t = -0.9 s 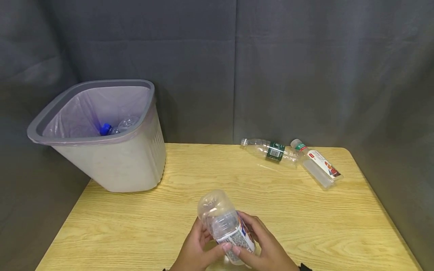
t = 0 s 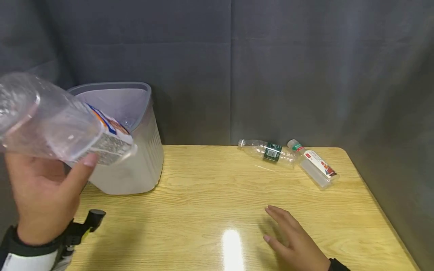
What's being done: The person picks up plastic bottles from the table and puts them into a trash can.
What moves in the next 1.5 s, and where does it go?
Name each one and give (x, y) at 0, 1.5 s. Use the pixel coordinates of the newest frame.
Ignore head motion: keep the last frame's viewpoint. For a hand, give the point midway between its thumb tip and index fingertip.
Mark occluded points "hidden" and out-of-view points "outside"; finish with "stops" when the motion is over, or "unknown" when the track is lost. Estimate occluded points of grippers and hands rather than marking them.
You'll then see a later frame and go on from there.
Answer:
left hand: (83, 132) (72, 91)

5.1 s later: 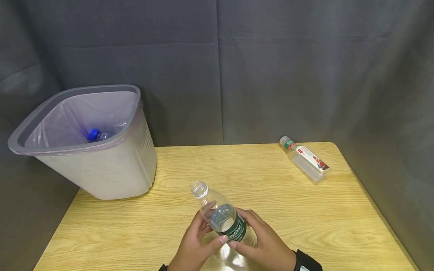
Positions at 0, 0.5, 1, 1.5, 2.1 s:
clear plastic bottle with green label: (226, 218) (223, 221) (178, 187) (71, 89) (90, 133)
left hand: (221, 212) (224, 216) (186, 183) (90, 99) (59, 92)
right hand: (230, 219) (229, 222) (246, 212) (260, 213) (260, 214)

